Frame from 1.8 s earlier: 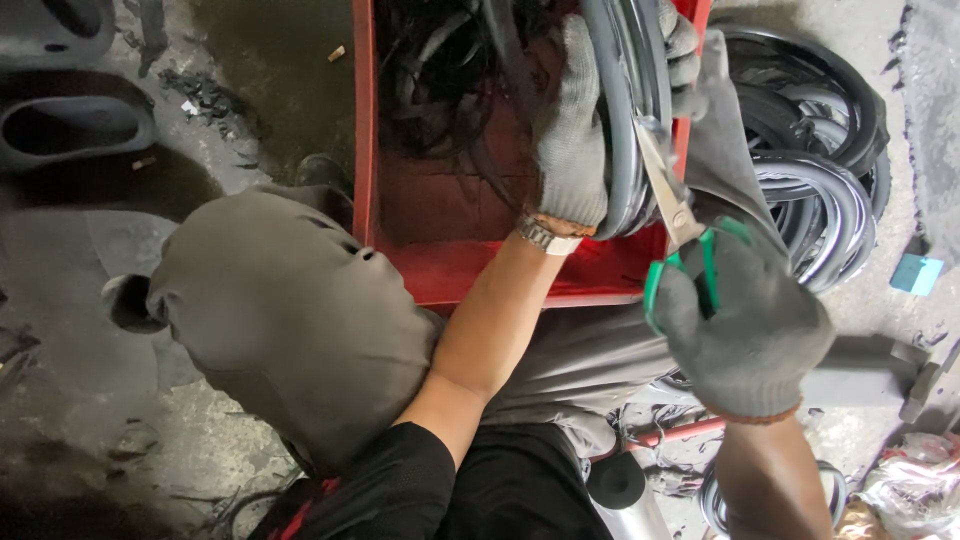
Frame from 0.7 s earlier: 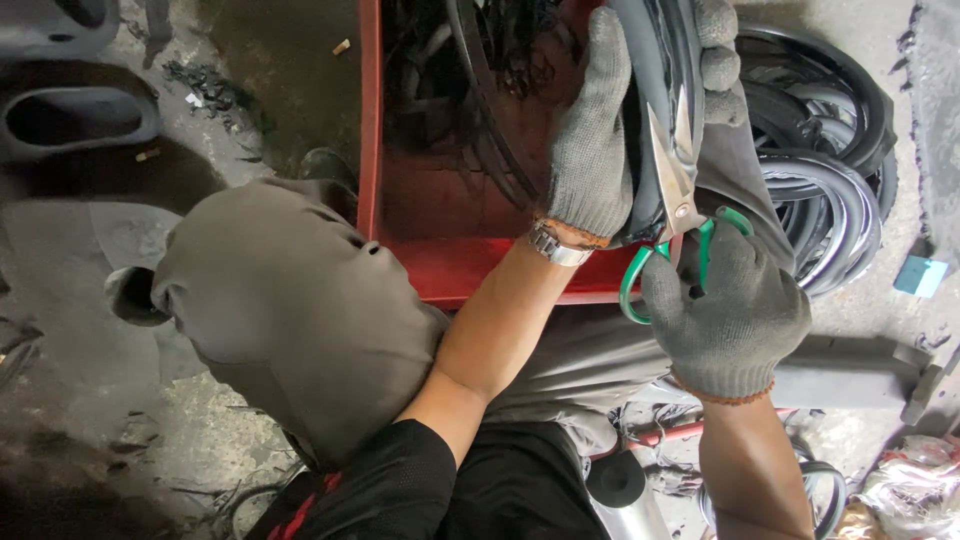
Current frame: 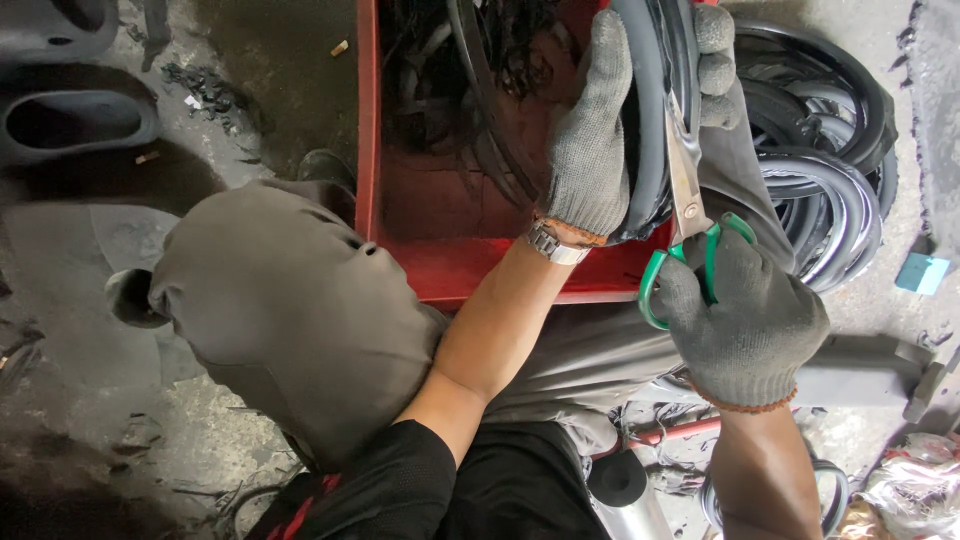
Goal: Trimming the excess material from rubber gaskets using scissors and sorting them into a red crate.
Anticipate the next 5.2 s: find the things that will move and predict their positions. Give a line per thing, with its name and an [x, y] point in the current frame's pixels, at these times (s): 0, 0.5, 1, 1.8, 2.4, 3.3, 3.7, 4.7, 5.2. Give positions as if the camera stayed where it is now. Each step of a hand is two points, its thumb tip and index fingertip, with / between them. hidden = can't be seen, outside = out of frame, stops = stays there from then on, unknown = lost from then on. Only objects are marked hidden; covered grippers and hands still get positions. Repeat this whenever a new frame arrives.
green-handled scissors: [690, 214] [695, 217] [702, 224] [706, 200] [695, 219] [649, 224] [657, 216] [669, 218] [668, 214]
black rubber ring gasket: [654, 93] [654, 89] [669, 86] [677, 80] [651, 80] [624, 78] [633, 80] [649, 77] [646, 76]
left hand: [606, 50]/[679, 38] [600, 43]/[685, 55] [622, 48]/[694, 42] [641, 54]/[700, 53] [610, 54]/[693, 45] [541, 29]/outside [564, 44]/[606, 10] [591, 38]/[626, 8] [586, 34]/[628, 0]
right hand: [653, 258]/[705, 256] [662, 260]/[709, 264] [673, 252]/[703, 252] [675, 236]/[708, 236] [673, 244]/[706, 259] [634, 255]/[671, 225] [634, 251]/[682, 222] [643, 246]/[690, 229] [644, 246]/[701, 212]

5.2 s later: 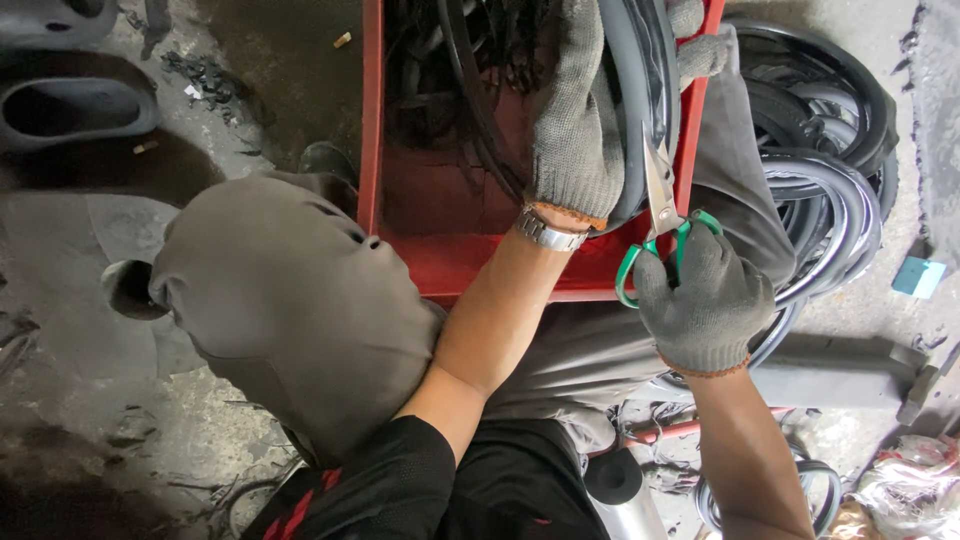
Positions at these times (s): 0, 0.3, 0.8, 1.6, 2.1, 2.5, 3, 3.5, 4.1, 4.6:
green-handled scissors: [665, 218] [671, 221] [675, 218] [676, 213] [680, 212] [682, 201] [686, 219] [685, 208] [689, 205] [694, 200]
black rubber ring gasket: [642, 83] [641, 81] [644, 82] [647, 84] [650, 91] [652, 91] [659, 84] [663, 87] stops
left hand: [584, 41]/[624, 9] [586, 50]/[622, 18] [584, 44]/[625, 9] [603, 46]/[649, 29] [599, 33]/[663, 38] [606, 43]/[675, 47] [604, 33]/[656, 41] [612, 64]/[649, 42] [623, 50]/[665, 38] [634, 57]/[651, 67]
right hand: [640, 249]/[697, 216] [645, 254]/[699, 226] [656, 250]/[699, 235] [653, 246]/[701, 231] [655, 244]/[701, 240] [657, 239]/[702, 244] [669, 247]/[701, 262] [655, 241]/[704, 233] [665, 242]/[701, 247] [662, 235]/[699, 241]

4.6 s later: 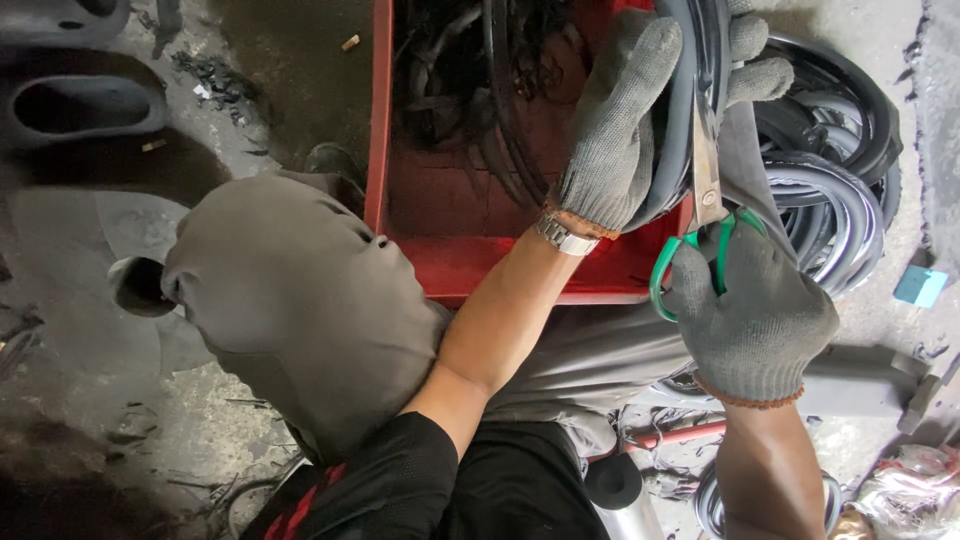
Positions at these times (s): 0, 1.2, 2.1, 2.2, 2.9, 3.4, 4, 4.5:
green-handled scissors: [710, 202] [706, 199] [672, 227] [678, 226] [689, 213] [696, 202] [704, 211] [710, 188]
black rubber ring gasket: [691, 83] [645, 100] [645, 79] [663, 80] [676, 84] [677, 83] [681, 80] [694, 84]
left hand: [656, 52]/[674, 63] [595, 54]/[673, 44] [585, 40]/[642, 25] [596, 36]/[670, 20] [625, 44]/[694, 34] [635, 38]/[694, 29] [635, 50]/[706, 42] [660, 49]/[715, 33]
right hand: [675, 238]/[712, 245] [697, 237]/[729, 246] [656, 253]/[689, 244] [655, 254]/[693, 242] [666, 241]/[700, 235] [671, 238]/[710, 228] [679, 232]/[706, 248] [680, 222]/[718, 207]

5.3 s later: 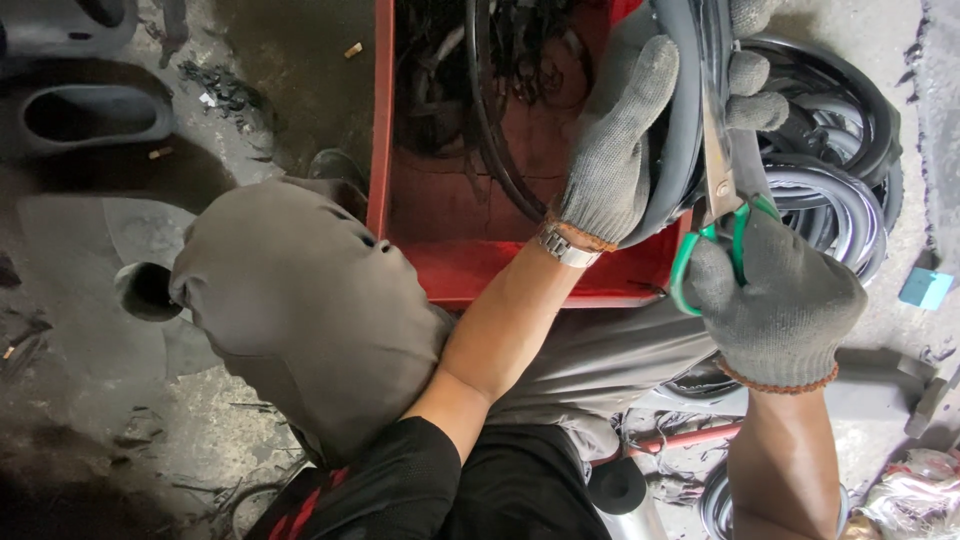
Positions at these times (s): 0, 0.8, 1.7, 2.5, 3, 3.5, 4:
green-handled scissors: [722, 193] [738, 174] [747, 171] [790, 201] [737, 197] [756, 151] [719, 164]
black rubber ring gasket: [693, 93] [708, 90] [715, 91] [693, 86] [628, 53] [626, 28] [585, 98]
left hand: [655, 67]/[686, 35] [681, 83]/[706, 40] [683, 81]/[710, 39] [659, 70]/[715, 58] [643, 74]/outside [627, 102]/[619, 27] [606, 66]/[581, 55]
right hand: [691, 228]/[735, 229] [705, 220]/[747, 203] [716, 224]/[751, 232] [780, 237]/[713, 231] [702, 223]/[699, 219] [706, 160]/[725, 153] [679, 192]/[716, 127]

